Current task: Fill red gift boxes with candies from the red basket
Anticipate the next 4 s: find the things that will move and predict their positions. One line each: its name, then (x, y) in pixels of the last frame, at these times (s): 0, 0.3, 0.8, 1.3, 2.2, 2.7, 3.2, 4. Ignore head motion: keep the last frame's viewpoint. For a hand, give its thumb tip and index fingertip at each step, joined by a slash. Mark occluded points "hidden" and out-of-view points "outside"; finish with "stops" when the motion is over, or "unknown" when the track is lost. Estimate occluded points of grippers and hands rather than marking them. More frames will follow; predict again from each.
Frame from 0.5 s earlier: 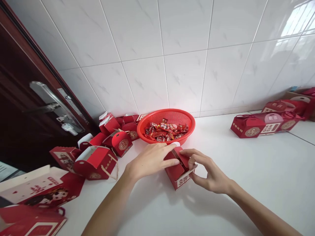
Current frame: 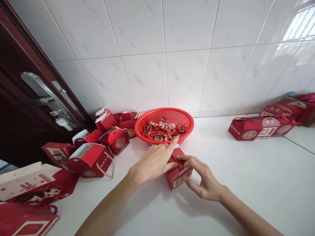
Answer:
small red gift box: (178, 170) (178, 170) (178, 170) (179, 168) (184, 169) (191, 163) (201, 154) (229, 130)
left hand: (176, 162)/(177, 141) (177, 159)/(177, 139) (176, 161)/(177, 141) (175, 160)/(177, 146) (183, 164)/(179, 162) (191, 157)/(188, 151) (192, 155)/(190, 147) (194, 174)/(200, 172)
right hand: (184, 177)/(184, 174) (184, 177)/(184, 173) (184, 179)/(184, 174) (187, 168)/(186, 168) (191, 164)/(186, 154) (188, 161)/(189, 150) (200, 154)/(199, 143) (200, 137)/(199, 136)

